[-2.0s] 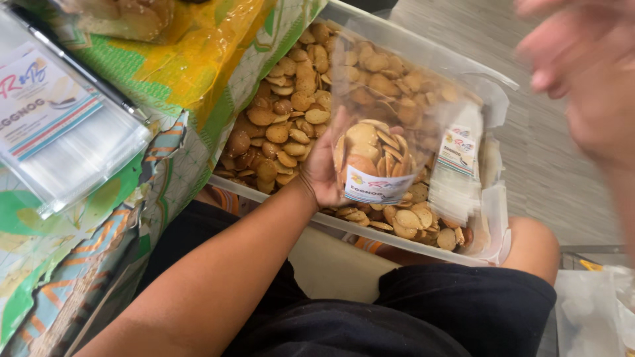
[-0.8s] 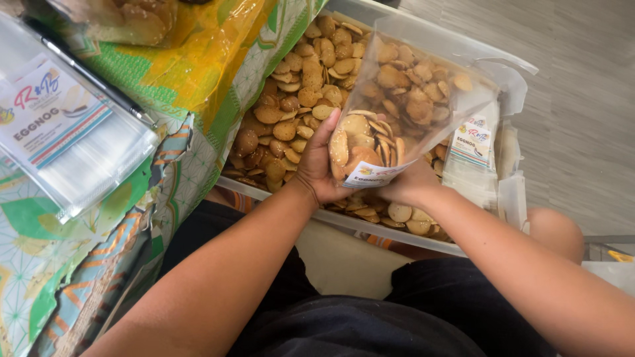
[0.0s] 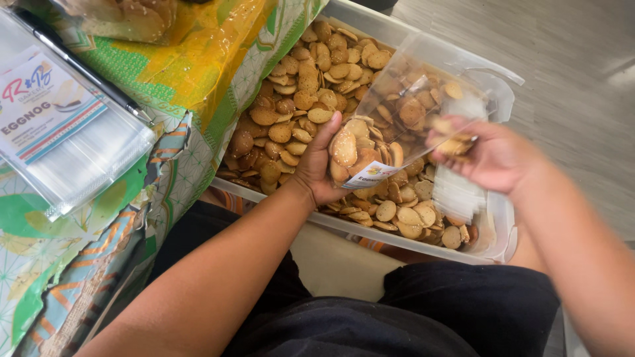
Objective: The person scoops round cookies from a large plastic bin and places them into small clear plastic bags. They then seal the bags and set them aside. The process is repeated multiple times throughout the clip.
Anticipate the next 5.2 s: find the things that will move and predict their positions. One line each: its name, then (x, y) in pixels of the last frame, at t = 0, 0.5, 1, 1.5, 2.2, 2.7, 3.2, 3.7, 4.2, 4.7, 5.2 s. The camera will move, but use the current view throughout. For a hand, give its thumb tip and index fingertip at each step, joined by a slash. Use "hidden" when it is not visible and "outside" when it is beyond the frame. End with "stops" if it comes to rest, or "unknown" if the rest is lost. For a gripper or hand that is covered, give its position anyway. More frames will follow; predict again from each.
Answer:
clear labeled bag of cookies: (382, 129) (383, 130) (386, 150) (383, 152) (386, 153) (385, 154) (384, 154) (387, 155) (397, 160) (399, 151) (396, 155)
handful of round cookies: (451, 139) (412, 97) hidden hidden hidden hidden hidden hidden hidden hidden hidden
left hand: (337, 110)/(378, 121) (337, 108)/(377, 117) (341, 119)/(380, 123) (343, 118)/(385, 141) (346, 120)/(385, 137) (352, 129)/(385, 143) (351, 128)/(387, 140) (353, 131)/(384, 128) (365, 137)/(394, 131) (365, 139)/(392, 132) (368, 134)/(397, 140)
right hand: (453, 118)/(441, 118) (451, 36)/(448, 24) (410, 142)/(404, 128) (396, 172)/(403, 169) (425, 148)/(433, 141) (385, 173)/(387, 143) (396, 173)/(409, 159) (403, 133)/(398, 132) (411, 136)/(406, 134) (403, 143)/(395, 149) (385, 167)/(408, 164)

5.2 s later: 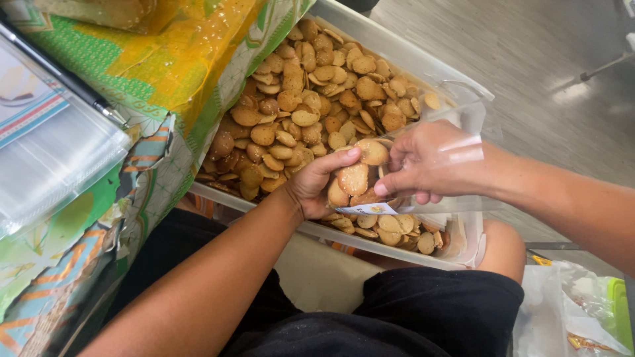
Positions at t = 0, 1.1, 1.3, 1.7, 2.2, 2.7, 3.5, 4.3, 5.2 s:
clear labeled bag of cookies: (385, 171) (376, 164) (373, 166) (374, 169) (374, 171) (370, 171) (385, 138) (371, 127) (357, 112)
left hand: (357, 148)/(386, 154) (344, 132)/(382, 144) (343, 129)/(386, 145) (352, 134)/(392, 151) (350, 138)/(389, 156) (346, 127)/(388, 151) (305, 114)/(378, 131) (312, 114)/(376, 133) (300, 111)/(359, 111)
right hand: (375, 185)/(398, 182) (387, 178)/(378, 179) (384, 202)/(393, 188) (385, 205)/(417, 201) (379, 207)/(398, 203) (374, 194)/(391, 201) (439, 138)/(449, 131) (446, 182)/(446, 146) (432, 138)/(431, 131)

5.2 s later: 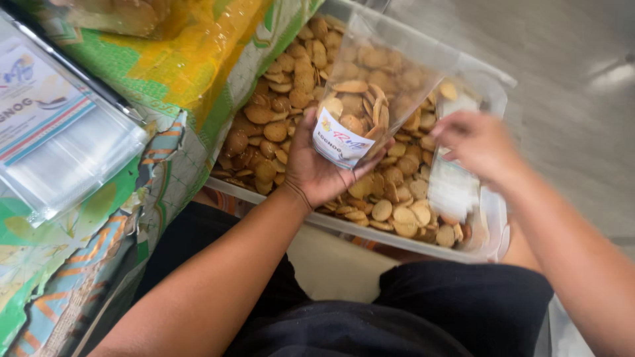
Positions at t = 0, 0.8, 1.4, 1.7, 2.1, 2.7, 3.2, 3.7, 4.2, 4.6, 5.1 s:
clear labeled bag of cookies: (362, 104) (366, 108) (363, 108) (362, 109) (363, 115) (357, 122) (345, 112) (363, 110) hidden hidden hidden
handful of round cookies: hidden (460, 96) (552, 11) (489, 31) hidden hidden hidden hidden hidden hidden hidden
left hand: (306, 104)/(364, 103) (301, 106)/(352, 106) (296, 108)/(346, 106) (296, 108)/(348, 107) (302, 109)/(353, 110) (298, 110)/(351, 119) (275, 108)/(361, 118) (271, 113)/(343, 118) (295, 122)/(333, 142) (302, 126)/(337, 146) (317, 125)/(345, 149)
right hand: (439, 128)/(438, 121) (454, 101)/(452, 76) (476, 10)/(471, 25) (478, 10)/(464, 30) (433, 62)/(420, 58) (395, 107)/(403, 115) (411, 96)/(411, 83) (447, 82)/(457, 84) (372, 58)/(392, 47) (343, 88)/(354, 68) (422, 129)/(444, 113)

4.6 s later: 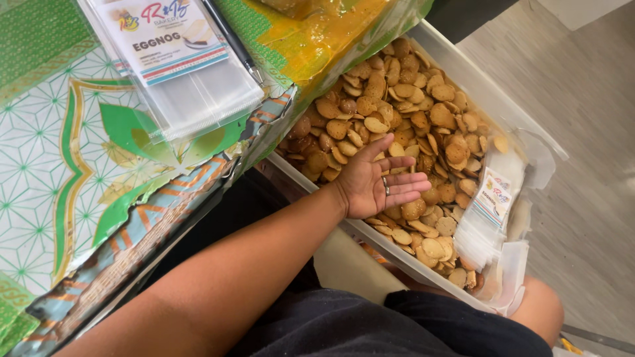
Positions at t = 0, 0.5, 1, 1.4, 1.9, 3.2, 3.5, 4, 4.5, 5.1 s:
empty clear eggnog-label bag: hidden (488, 194) (503, 194) (471, 170) (498, 209) (520, 168) (553, 165) (515, 176) (529, 189) (543, 178)
left hand: (387, 135)/(410, 162) (401, 139)/(417, 167) (432, 158)/(433, 181) (501, 97)/(475, 103) (530, 88)/(499, 136) (551, 132)/(537, 126) (598, 106)/(550, 127) (537, 145)/(528, 151) (545, 168)/(519, 158) (524, 147)/(530, 155)
right hand: (439, 112)/(451, 97) (481, 169)/(505, 161) (518, 202)/(522, 200) (489, 183)/(479, 184) (558, 133)/(516, 157) (533, 145)/(541, 130) (550, 154)/(565, 131) (539, 164)/(524, 167) (519, 173)/(517, 172) (530, 182)/(533, 176)

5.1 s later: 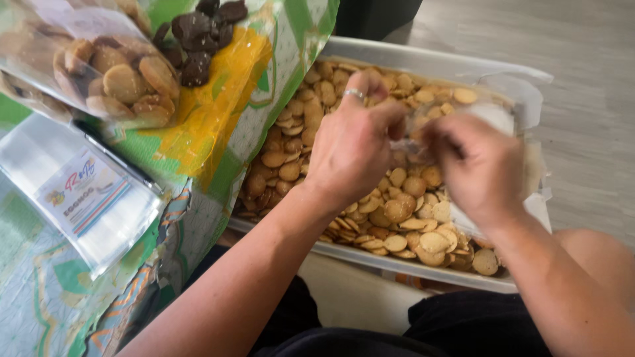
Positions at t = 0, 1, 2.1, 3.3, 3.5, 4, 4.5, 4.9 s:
empty clear eggnog-label bag: (409, 147) (399, 108) (444, 190) (461, 198) (448, 200) (367, 154) (349, 159) (348, 148)
left hand: (382, 127)/(391, 131) (439, 171)/(465, 109) (381, 102)/(430, 62) (466, 139)/(450, 128) (435, 134)/(431, 134) (302, 140)/(340, 142) (288, 144)/(329, 147) (294, 143)/(334, 147)
right hand: (432, 144)/(424, 140) (407, 151)/(399, 124) (427, 152)/(387, 151) (417, 157)/(397, 161) (414, 155)/(387, 162) (468, 90)/(444, 84) (369, 133)/(385, 110) (361, 164)/(361, 148)

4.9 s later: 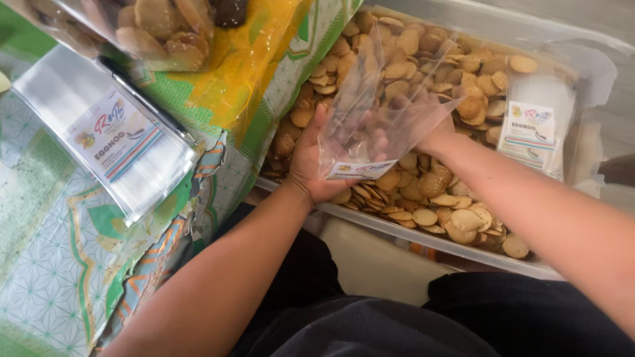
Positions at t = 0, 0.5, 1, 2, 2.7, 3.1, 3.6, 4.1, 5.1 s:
right hand: (387, 138)/(388, 121) (417, 111)/(412, 107) (420, 132)/(414, 115) (421, 109)/(426, 83) (405, 138)/(403, 117) (438, 110)/(453, 97) (436, 126)/(448, 114) (457, 87)/(460, 104) (455, 101)/(443, 98)

